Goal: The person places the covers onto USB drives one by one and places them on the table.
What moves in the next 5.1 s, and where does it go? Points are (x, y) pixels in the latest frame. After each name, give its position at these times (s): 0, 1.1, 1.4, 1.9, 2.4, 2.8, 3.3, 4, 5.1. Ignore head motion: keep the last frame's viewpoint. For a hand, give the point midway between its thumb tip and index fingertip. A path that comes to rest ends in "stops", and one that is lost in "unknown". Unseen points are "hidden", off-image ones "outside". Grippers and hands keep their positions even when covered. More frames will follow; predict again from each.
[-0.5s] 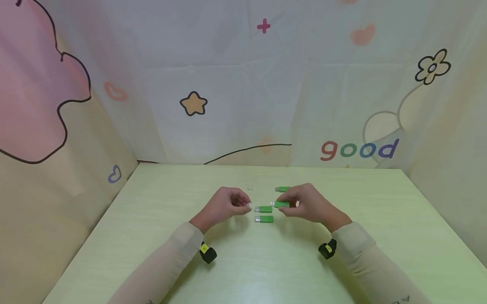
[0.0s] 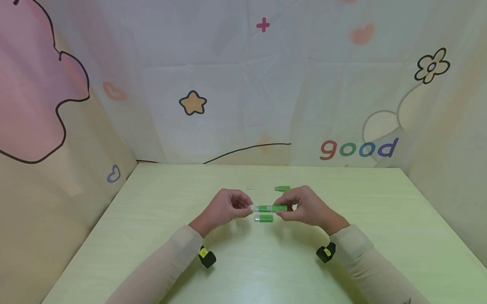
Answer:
green USB drive: (278, 208) (274, 210) (274, 210) (273, 211) (272, 211) (271, 211) (270, 210) (268, 205) (264, 196)
clear USB cap: (253, 208) (259, 211) (260, 210) (261, 211) (262, 211) (262, 211) (261, 210) (259, 205) (258, 195)
left hand: (253, 206) (260, 210) (261, 210) (262, 210) (263, 210) (263, 210) (263, 209) (261, 204) (259, 195)
right hand: (275, 208) (272, 210) (272, 210) (271, 210) (270, 211) (269, 211) (267, 211) (266, 205) (267, 195)

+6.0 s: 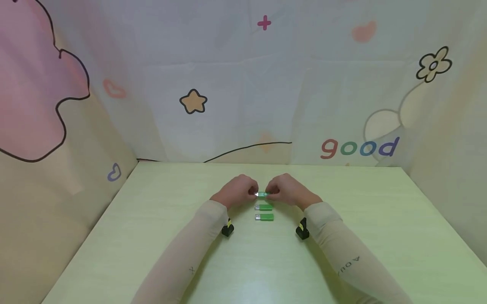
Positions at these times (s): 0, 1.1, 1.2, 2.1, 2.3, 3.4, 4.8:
left hand: (256, 193) (258, 195) (257, 195) (249, 184) (251, 184) (251, 185) (240, 188)
right hand: (266, 195) (268, 197) (268, 196) (279, 186) (280, 186) (281, 188) (285, 191)

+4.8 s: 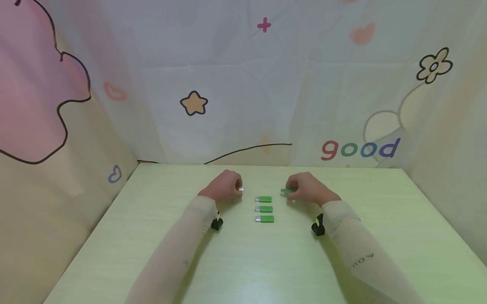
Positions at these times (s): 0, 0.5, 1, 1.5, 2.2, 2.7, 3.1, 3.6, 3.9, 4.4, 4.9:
green USB drive: (288, 192) (287, 192) (280, 196) (277, 203) (277, 204) (276, 205) (275, 204) stops
clear USB cap: (241, 190) (241, 193) (248, 199) (252, 202) (258, 205) (260, 205) stops
left hand: (241, 189) (242, 192) (249, 198) (252, 201) (258, 203) (260, 203) stops
right hand: (286, 192) (283, 191) (276, 197) (272, 203) (272, 203) (272, 204) (271, 203) stops

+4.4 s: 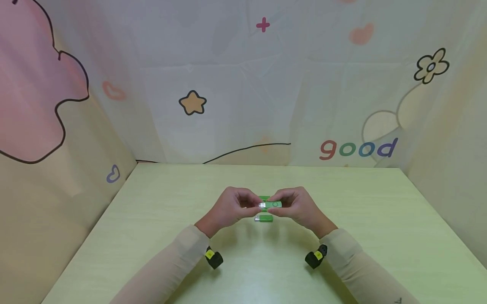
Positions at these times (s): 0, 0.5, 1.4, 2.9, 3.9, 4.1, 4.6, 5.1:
green USB drive: (271, 204) (270, 204) (268, 196) (263, 190) stops
clear USB cap: (262, 205) (261, 203) (260, 197) (256, 190) stops
left hand: (263, 205) (262, 204) (262, 196) (257, 188) stops
right hand: (268, 204) (267, 204) (264, 195) (267, 189) stops

